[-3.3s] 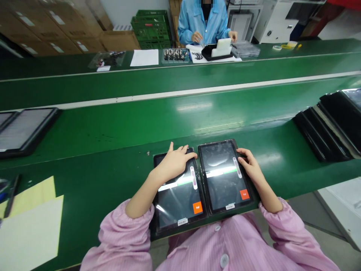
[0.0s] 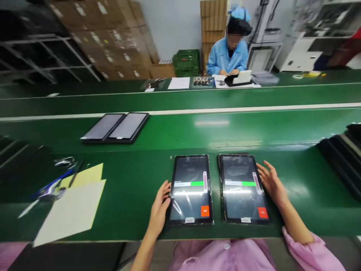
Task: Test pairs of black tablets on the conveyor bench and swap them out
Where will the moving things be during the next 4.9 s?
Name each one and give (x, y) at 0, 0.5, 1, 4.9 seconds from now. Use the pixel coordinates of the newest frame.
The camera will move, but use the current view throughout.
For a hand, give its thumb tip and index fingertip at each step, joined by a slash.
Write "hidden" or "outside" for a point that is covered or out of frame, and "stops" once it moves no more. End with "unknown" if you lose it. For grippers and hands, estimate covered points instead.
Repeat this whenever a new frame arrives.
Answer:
stack of black tablets: (345, 162) (345, 162) (345, 162) outside
left hand: (168, 194)/(166, 181) (167, 207)/(165, 184) (171, 208)/(164, 185) unknown
right hand: (272, 170)/(263, 162) (285, 175)/(275, 164) (241, 228)/(232, 212) (338, 163)/(333, 152)

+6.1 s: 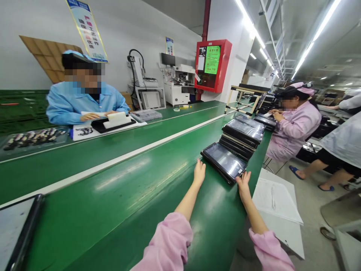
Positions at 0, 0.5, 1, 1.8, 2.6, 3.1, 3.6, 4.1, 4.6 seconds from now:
black tablet: (14, 233) (14, 233) (14, 233) (47, 223) (110, 262) outside outside outside outside
left hand: (206, 161)/(200, 156) (208, 157)/(207, 150) (208, 167)/(207, 159) outside unknown
right hand: (236, 174)/(249, 170) (230, 178)/(250, 169) (234, 174)/(254, 168) (89, 201)/(99, 207) (153, 238)/(162, 251) outside outside outside (178, 270)/(169, 237)

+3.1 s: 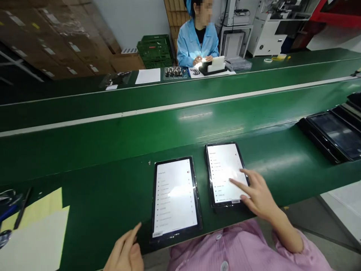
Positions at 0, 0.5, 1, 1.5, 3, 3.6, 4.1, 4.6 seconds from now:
left hand: (138, 238)/(141, 224) (179, 232)/(169, 228) (164, 238)/(139, 215) (163, 235)/(140, 209) (189, 151)/(190, 156) (187, 161)/(190, 155) (188, 155)/(190, 155) (188, 143)/(187, 155)
right hand: (241, 194)/(230, 179) (256, 196)/(240, 179) (232, 194)/(226, 179) (258, 175)/(250, 158) (233, 139)/(224, 141) (231, 146)/(223, 153) (233, 142)/(225, 148) (240, 134)/(230, 137)

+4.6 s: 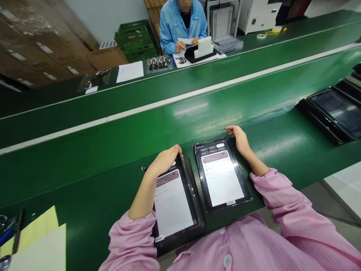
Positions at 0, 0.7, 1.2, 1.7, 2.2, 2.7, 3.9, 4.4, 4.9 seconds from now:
left hand: (178, 144)/(180, 156) (184, 157)/(190, 148) (181, 159)/(183, 147) (175, 179)/(179, 151) (180, 170)/(181, 151) (183, 185)/(182, 152) (182, 173)/(189, 168) (184, 173)/(188, 165) (184, 173)/(188, 156)
right hand: (234, 126)/(225, 130) (230, 125)/(223, 138) (217, 139)/(220, 135) (223, 162)/(219, 133) (224, 145)/(229, 129) (223, 163)/(225, 134) (230, 153)/(232, 152) (231, 153)/(229, 148) (230, 153)/(230, 146)

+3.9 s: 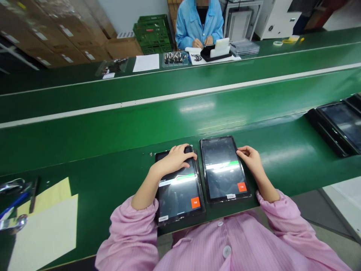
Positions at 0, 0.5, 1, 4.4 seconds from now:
black tablet: (178, 187) (179, 187) (178, 188) (174, 166)
left hand: (188, 164)/(194, 160) (190, 163)/(194, 157) (189, 163)/(195, 149) (182, 194)/(150, 177)
right hand: (236, 151)/(237, 151) (236, 151)/(235, 146) (236, 151)/(235, 145) (227, 184)/(228, 165)

